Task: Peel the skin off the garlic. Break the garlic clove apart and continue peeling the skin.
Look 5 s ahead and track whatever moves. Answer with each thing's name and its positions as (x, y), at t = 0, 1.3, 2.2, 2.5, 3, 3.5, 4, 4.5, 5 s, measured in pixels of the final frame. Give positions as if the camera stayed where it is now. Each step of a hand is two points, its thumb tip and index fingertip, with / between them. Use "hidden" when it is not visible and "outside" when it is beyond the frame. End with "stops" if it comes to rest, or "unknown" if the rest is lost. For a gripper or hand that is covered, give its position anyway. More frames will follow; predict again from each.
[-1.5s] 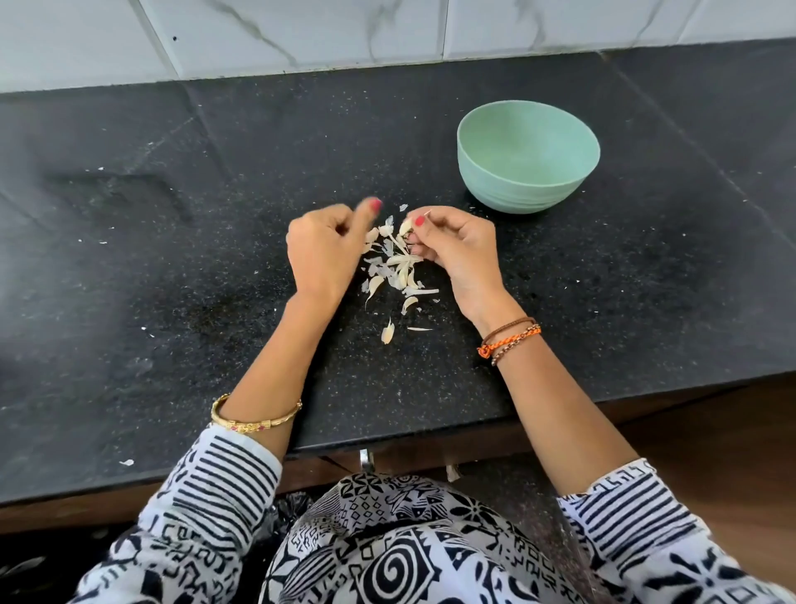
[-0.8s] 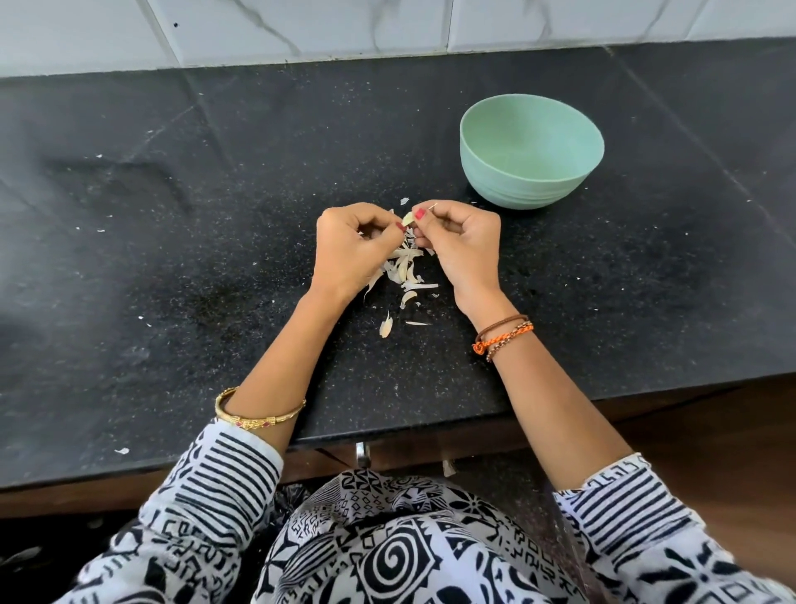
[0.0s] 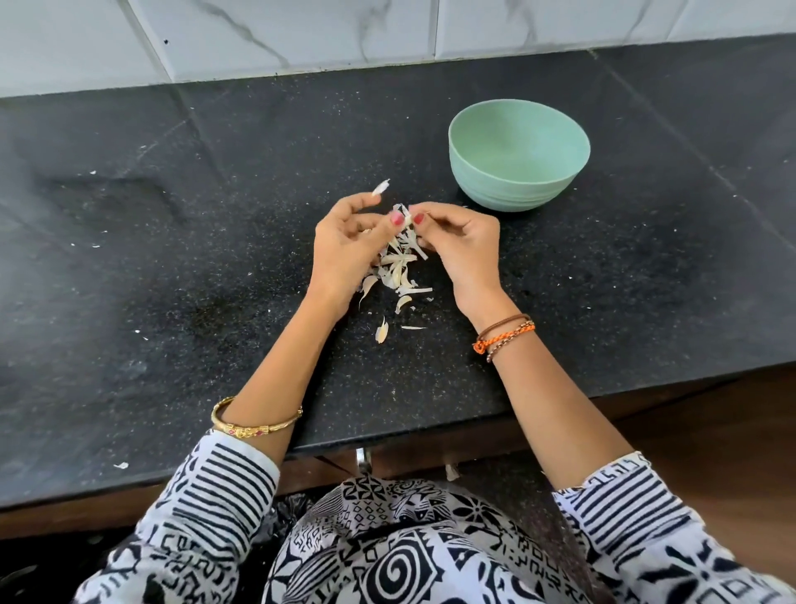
small garlic clove: (405, 218) (445, 215) (582, 252) stops
tiny garlic clove: hidden hidden hidden hidden (396, 250) (391, 221) (387, 223) (389, 218) (381, 221)
left hand: (396, 217)/(388, 206) (399, 220)/(397, 220) (387, 223)/(406, 205) (348, 220)/(362, 208) (350, 216)/(361, 201) (384, 223)/(391, 214) (382, 231)/(392, 231) (385, 224)/(391, 225) (378, 235)/(381, 230)
right hand: (415, 220)/(413, 201) (456, 219)/(451, 208) (457, 252)/(443, 241) (399, 294)/(384, 291) (403, 247)/(387, 253) (394, 218)/(391, 213) (392, 222)/(384, 222) (396, 213)/(388, 209) (388, 212)/(382, 211)

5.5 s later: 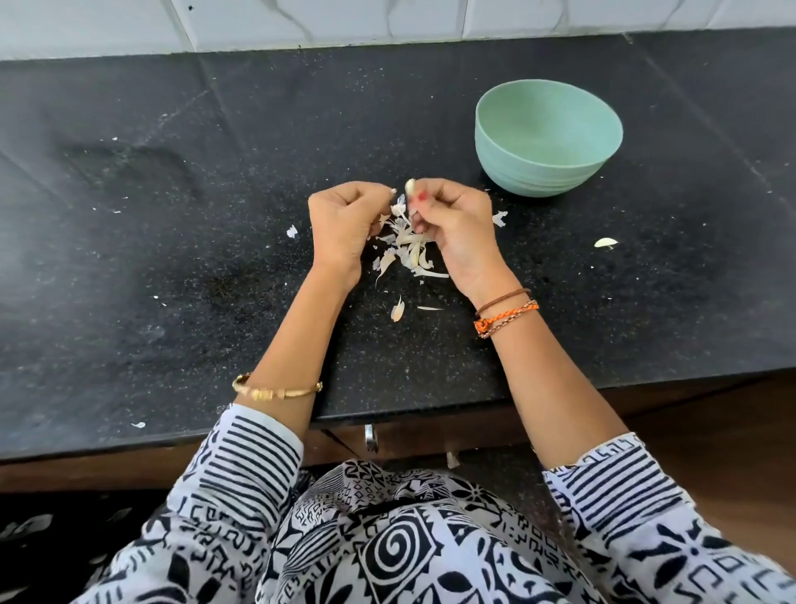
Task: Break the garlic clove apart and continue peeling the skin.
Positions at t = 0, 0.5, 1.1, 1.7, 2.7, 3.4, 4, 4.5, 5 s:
tiny garlic clove: (410, 188) (405, 198) (407, 202) (418, 205) (405, 212) (416, 199) (410, 202) (412, 208) (400, 205)
left hand: (388, 200)/(388, 210) (396, 190)/(401, 196) (397, 206)/(405, 211) (402, 204)/(412, 203) (398, 203)/(407, 196) (418, 209)/(419, 199) (400, 205)/(406, 195) (405, 214)/(402, 190) (391, 213)/(399, 204)
right hand: (410, 196)/(405, 200) (410, 202)/(403, 207) (412, 200)/(407, 205) (423, 195)/(420, 203) (410, 204)/(404, 210) (423, 200)/(417, 190) (418, 207)/(407, 209) (416, 213)/(408, 222) (407, 211)/(399, 219)

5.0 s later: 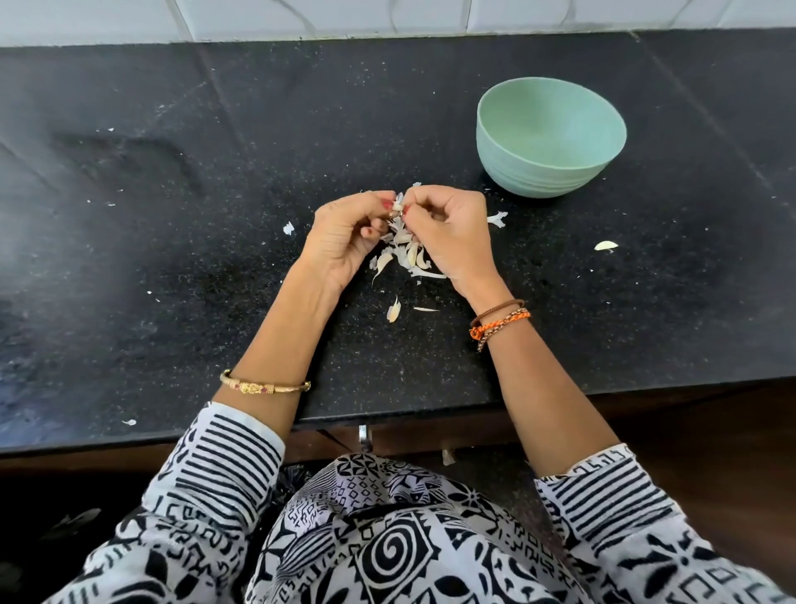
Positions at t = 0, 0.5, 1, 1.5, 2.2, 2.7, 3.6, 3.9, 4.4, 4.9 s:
tiny garlic clove: (398, 204) (408, 197) (416, 208) hidden hidden hidden hidden hidden hidden hidden
left hand: (389, 211)/(397, 203) (400, 195)/(408, 191) (375, 213)/(397, 201) (337, 201)/(353, 184) (354, 227)/(359, 206) (348, 217)/(369, 199) (362, 202)/(378, 186) (367, 195)/(376, 170) (360, 196)/(363, 166) (349, 206)/(363, 191)
right hand: (405, 210)/(397, 218) (412, 203)/(403, 214) (418, 203)/(421, 208) (431, 200)/(421, 204) (463, 199)/(450, 192) (452, 205)/(438, 198) (435, 205)/(423, 197) (389, 210)/(390, 189) (407, 208)/(397, 193) (388, 217)/(369, 221)

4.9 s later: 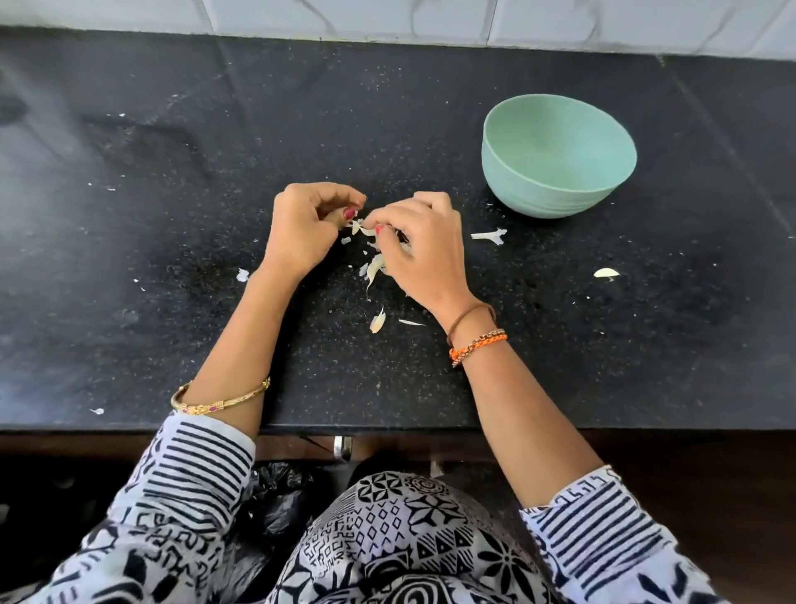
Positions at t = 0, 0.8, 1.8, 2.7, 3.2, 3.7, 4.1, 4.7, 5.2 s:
plump garlic clove: (377, 321) (377, 321) (377, 321) (377, 321) (377, 320) (404, 209) (401, 205) (402, 195) (412, 187)
left hand: (346, 210)/(362, 195) (367, 216)/(380, 210) (414, 246)/(409, 241) (332, 225)/(363, 204) (368, 208)/(374, 212) (384, 217)/(394, 212) (388, 203)/(399, 201) (392, 207)/(396, 209) (373, 176)/(371, 210)
right hand: (382, 225)/(362, 226) (394, 235)/(386, 232) (547, 240)/(532, 216) (377, 265)/(362, 249) (370, 326)/(367, 313) (415, 206)/(403, 204) (417, 210)/(402, 209) (432, 196)/(419, 208) (420, 192)/(403, 192)

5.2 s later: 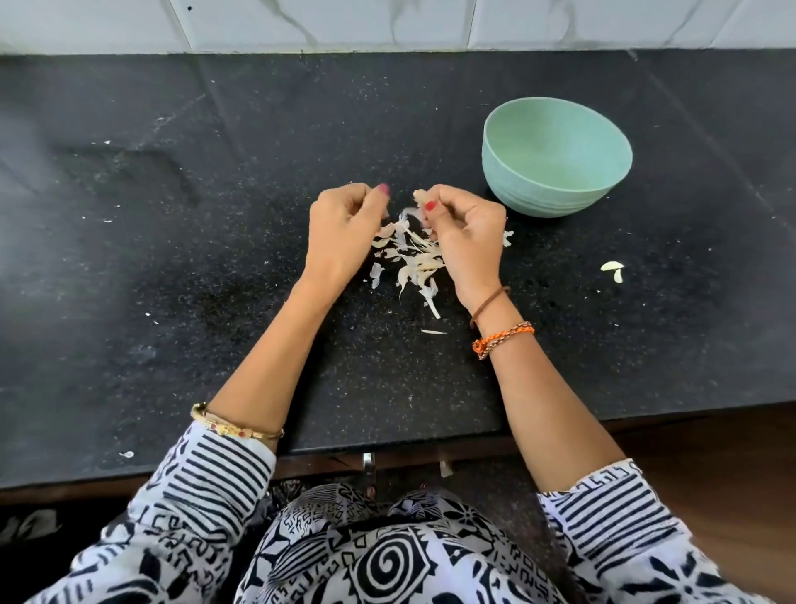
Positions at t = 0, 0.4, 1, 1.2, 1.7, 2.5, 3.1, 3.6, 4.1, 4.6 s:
plump garlic clove: (422, 198) (416, 212) (413, 217) (416, 208) (413, 214) (415, 229) (420, 208) (411, 208) (417, 208) (411, 215)
left hand: (382, 190)/(382, 224) (403, 209)/(418, 197) (402, 215)/(413, 212) (367, 200)/(375, 213) (406, 205)/(410, 215) (401, 230)/(412, 232) (403, 213)/(398, 191) (400, 211)/(406, 212) (410, 207)/(418, 201) (401, 215)/(403, 194)
right hand: (429, 202)/(413, 204) (424, 210)/(410, 214) (414, 210)/(403, 225) (420, 210)/(408, 208) (422, 211)/(409, 212) (418, 217)/(410, 231) (426, 203)/(419, 207) (416, 219)/(403, 217) (422, 211)/(413, 206) (414, 218)/(407, 210)

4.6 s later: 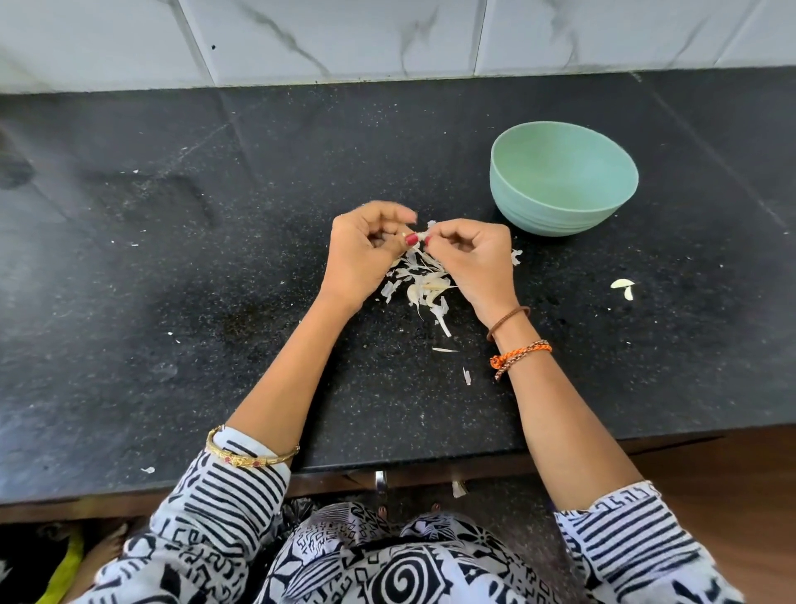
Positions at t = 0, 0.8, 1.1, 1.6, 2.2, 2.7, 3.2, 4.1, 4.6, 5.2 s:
plump garlic clove: (422, 235) (425, 235) (424, 234) (424, 223) (431, 223) (404, 211) (408, 221) (443, 229) hidden hidden
left hand: (412, 236)/(414, 217) (411, 235)/(368, 218) (414, 228)/(376, 207) (413, 228)/(376, 210) (426, 226)/(429, 204) (395, 213)/(394, 191) (400, 212)/(410, 219) (395, 234)/(405, 219) (392, 241)/(400, 229) (424, 253)/(429, 248)
right hand: (424, 239)/(417, 231) (444, 228)/(442, 253) (438, 229)/(436, 252) (434, 231)/(422, 240) (435, 223)/(426, 225) (427, 224)/(417, 215) (417, 231)/(416, 210) (449, 232)/(435, 216) (435, 228)/(440, 240) (533, 250)/(512, 224)

